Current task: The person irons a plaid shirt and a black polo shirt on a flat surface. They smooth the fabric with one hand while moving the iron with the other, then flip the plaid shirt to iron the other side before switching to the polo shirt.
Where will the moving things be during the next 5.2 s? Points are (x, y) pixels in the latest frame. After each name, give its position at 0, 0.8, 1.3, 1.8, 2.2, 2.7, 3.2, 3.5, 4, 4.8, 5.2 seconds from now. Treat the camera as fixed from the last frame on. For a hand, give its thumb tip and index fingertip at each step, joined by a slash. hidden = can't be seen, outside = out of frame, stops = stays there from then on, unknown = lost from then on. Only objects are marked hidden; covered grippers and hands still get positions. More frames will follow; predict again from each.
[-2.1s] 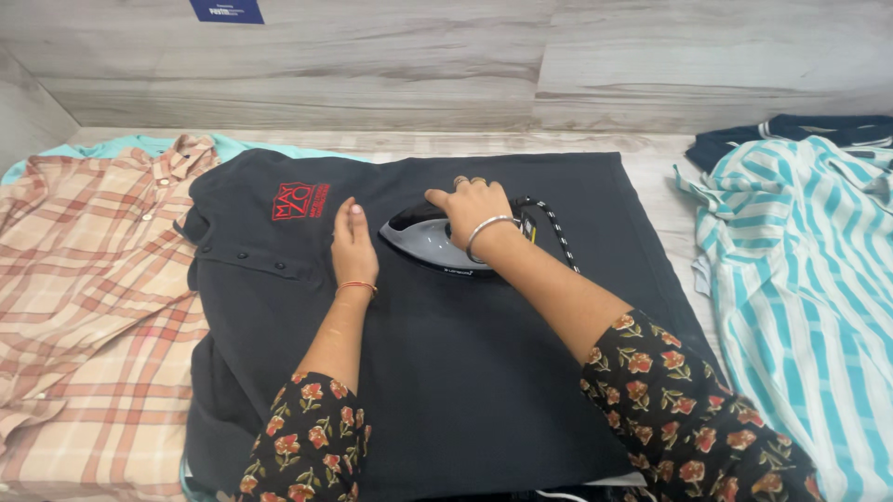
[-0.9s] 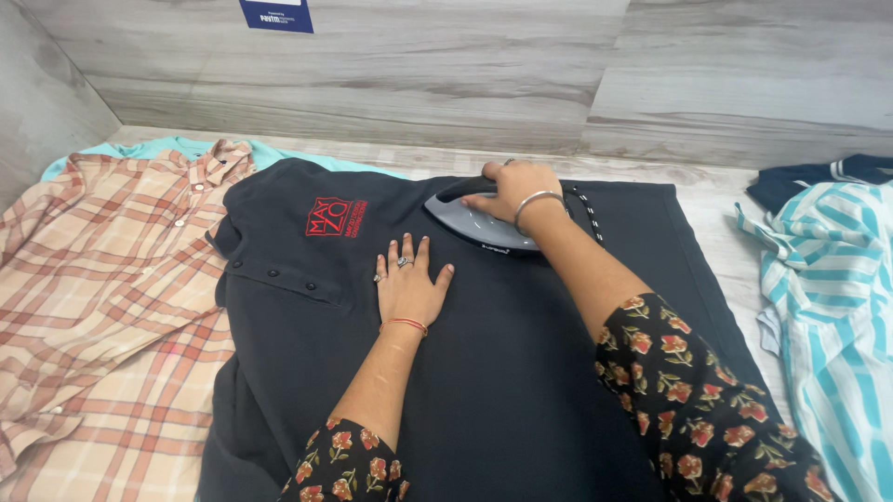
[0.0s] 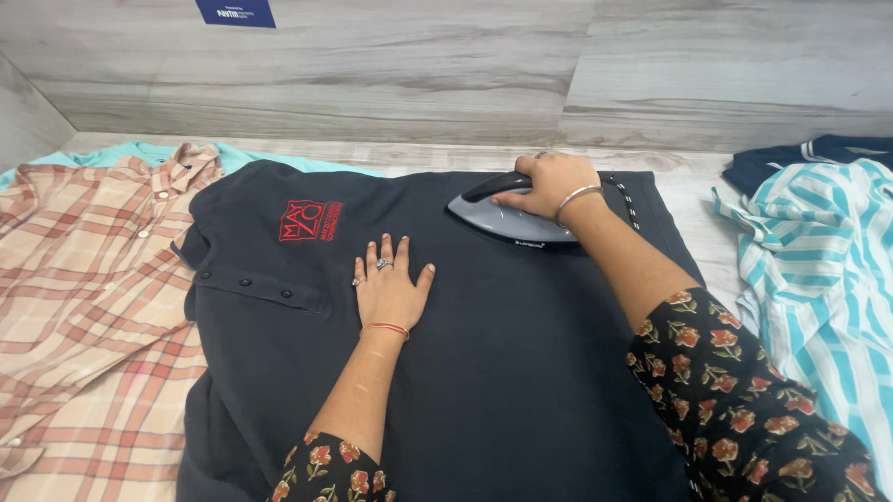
grey and black clothes iron: (519, 213) (537, 212) (561, 290) (552, 234) (558, 252) (638, 343) (628, 248) (634, 241) (764, 364) (531, 326) (490, 263)
left hand: (431, 267)/(401, 237) (429, 265)/(399, 234) (426, 263)/(399, 234) (464, 291)/(455, 249) (448, 244)/(444, 229) (491, 261)/(465, 236) (531, 282)/(517, 245) (531, 278)/(509, 243) (527, 274)/(506, 241) (375, 237)/(360, 220) (392, 227)/(380, 211)
right hand: (495, 199)/(530, 181) (504, 195)/(547, 184) (533, 284)/(576, 258) (514, 209)/(562, 205) (528, 241)/(568, 218) (624, 351)/(656, 303) (592, 223)/(641, 215) (601, 225)/(646, 205) (760, 374)/(803, 330) (504, 317)/(544, 284) (452, 242)/(504, 232)

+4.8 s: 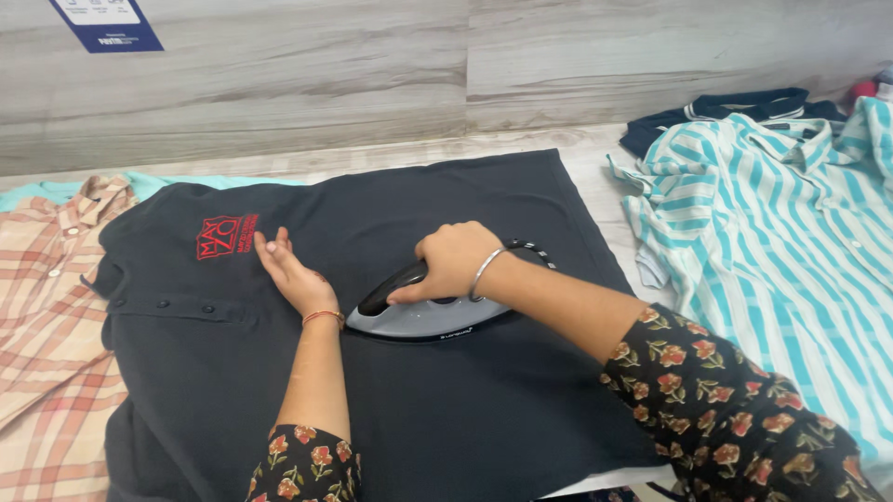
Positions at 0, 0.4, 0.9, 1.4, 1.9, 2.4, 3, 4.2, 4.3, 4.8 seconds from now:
grey and black clothes iron: (426, 307) (388, 255) (396, 201) (398, 200) (423, 242) (489, 310) (492, 224) (549, 250) (551, 271) (552, 238)
left hand: (274, 244)/(261, 230) (291, 233)/(281, 219) (354, 256)/(333, 232) (353, 257)/(332, 234) (348, 256)/(333, 232) (364, 252)/(364, 233) (384, 259)/(378, 235) (413, 258)/(407, 231) (445, 271)/(440, 239) (482, 298)/(473, 259)
right hand: (396, 302)/(437, 267) (346, 240)/(399, 224) (359, 174)/(407, 173) (361, 179)/(408, 172) (386, 236)/(429, 207) (455, 310)/(494, 270) (455, 195)/(504, 202) (508, 217)/(560, 232) (513, 241)/(564, 244) (520, 199)/(560, 209)

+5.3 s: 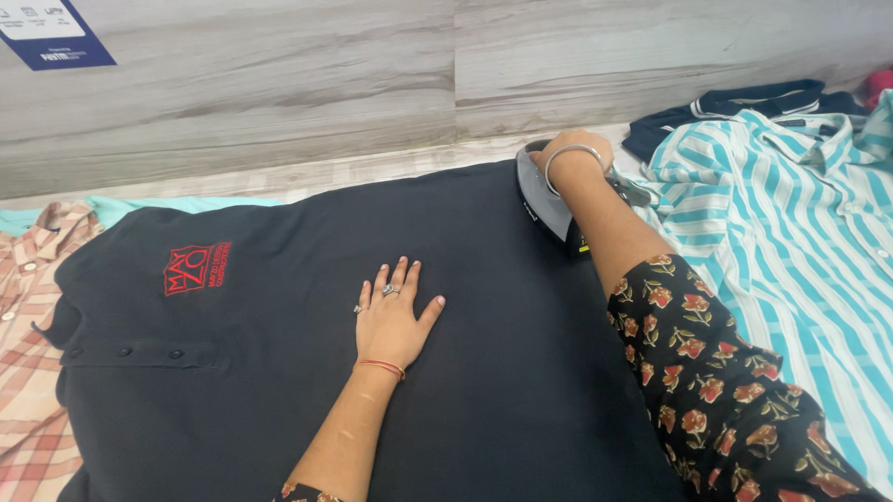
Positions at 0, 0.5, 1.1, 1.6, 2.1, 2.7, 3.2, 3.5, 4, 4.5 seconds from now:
grey and black clothes iron: (558, 199) (564, 208) (553, 252) (388, 398) (339, 291) (346, 415) (437, 452) (496, 364) (515, 266) (526, 242)
left hand: (442, 298)/(414, 262) (408, 282)/(374, 252) (368, 287)/(321, 266) (211, 316)/(206, 306) (205, 338)/(207, 326) (234, 324)/(240, 302) (256, 331)/(249, 309) (315, 296)/(299, 286) (452, 282)/(424, 252) (455, 283)/(428, 253)
right hand: (531, 154)/(563, 161) (534, 166)/(574, 171) (528, 231)/(578, 223) (359, 396)/(403, 346) (307, 269)/(353, 256) (337, 424)/(360, 368) (416, 464)/(440, 403) (448, 337)/(486, 311) (474, 233)/(510, 230) (492, 211)/(525, 204)

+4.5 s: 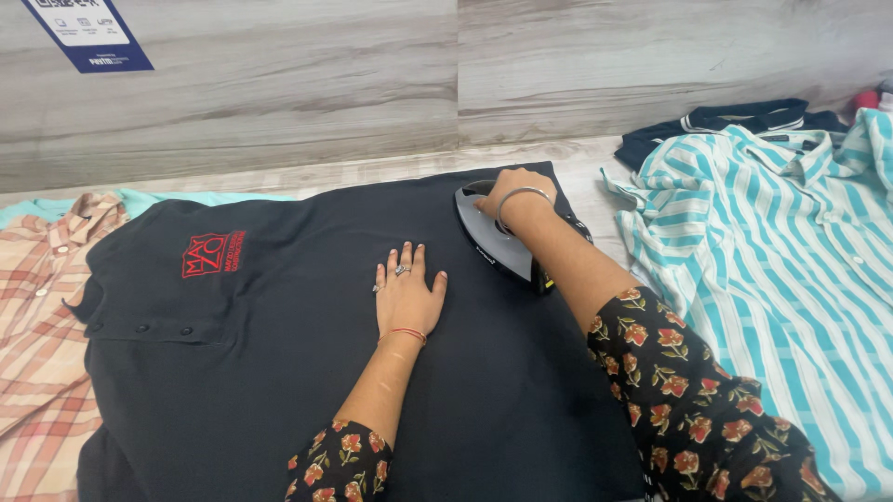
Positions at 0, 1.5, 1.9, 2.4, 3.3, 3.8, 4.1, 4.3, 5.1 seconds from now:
grey and black clothes iron: (505, 234) (648, 215) (648, 215) (648, 215) (648, 215) (648, 215) (648, 215) (656, 210) (688, 192)
black polo shirt with red logo: (363, 342) (377, 336) (399, 320) (437, 299) (436, 301) (429, 303) stops
left hand: (441, 273)/(416, 245) (372, 279)/(352, 263) (303, 307)/(247, 290) (268, 270)/(236, 255) (263, 272)/(256, 270) (308, 273)/(248, 274) stops
right hand: (476, 206)/(507, 201) (382, 263)/(399, 224) (454, 223)/(477, 191) (498, 221)/(504, 195) (438, 247)/(443, 223) (433, 245)/(436, 221) (511, 205)/(523, 196) (577, 218)/(600, 196) (624, 202)/(641, 192)

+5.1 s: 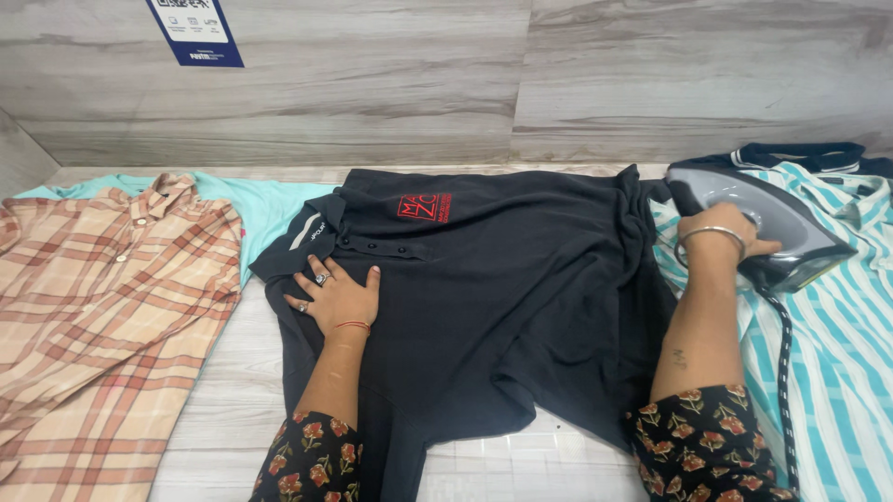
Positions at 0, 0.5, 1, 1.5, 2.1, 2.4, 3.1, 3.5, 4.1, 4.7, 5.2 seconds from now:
grey and black clothes iron: (760, 227) (498, 240) (389, 306) (365, 302) (339, 299) (329, 295) (316, 287) (309, 306) (301, 332) (364, 337) (383, 342)
black polo shirt with red logo: (481, 300) (481, 300) (523, 300) (504, 299) (487, 293) (486, 296) (477, 296) (479, 296) (473, 294) (477, 282) (481, 287)
left hand: (373, 268)/(321, 257) (348, 263)/(326, 255) (300, 288)/(303, 277) (274, 275)/(255, 280) (271, 267)/(254, 274) (275, 263)/(257, 270) (277, 258)/(263, 266) (276, 259)/(262, 266) (273, 261)/(260, 267) (271, 260)/(257, 265) (275, 276)/(266, 262)
right hand: (689, 231)/(707, 223) (486, 217)/(513, 188) (361, 285)/(385, 267) (341, 281)/(368, 265) (321, 283)/(349, 267) (311, 280)/(341, 264) (297, 274)/(329, 257) (289, 310)/(311, 276) (289, 343)/(313, 308) (351, 343)/(375, 310) (360, 339)/(397, 312)

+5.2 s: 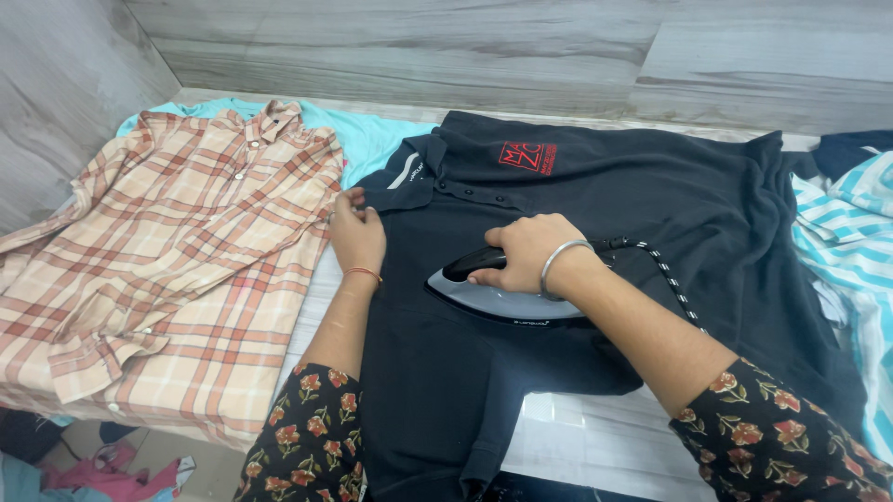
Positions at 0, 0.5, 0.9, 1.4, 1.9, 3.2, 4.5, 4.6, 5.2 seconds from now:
grey and black clothes iron: (509, 289) (504, 281) (494, 263) (499, 203) (508, 177) (463, 227) (436, 228) (432, 237) (420, 262)
black polo shirt with red logo: (593, 244) (594, 261) (598, 262) (594, 234) (606, 210) (584, 228) stops
left hand: (373, 211)/(364, 197) (386, 228)/(389, 215) (382, 214)/(385, 205) (421, 213)/(416, 187) (429, 174)/(428, 152) (382, 217)/(362, 190) (330, 195)/(338, 173) (332, 195)/(337, 174) (335, 196)/(360, 183)
right hand: (470, 283)/(505, 260) (461, 256)/(497, 245) (451, 240)/(487, 226) (458, 183)/(493, 166) (470, 155)/(505, 133) (417, 226)/(454, 200) (397, 232)/(426, 201) (396, 247)/(423, 212) (385, 281)/(419, 242)

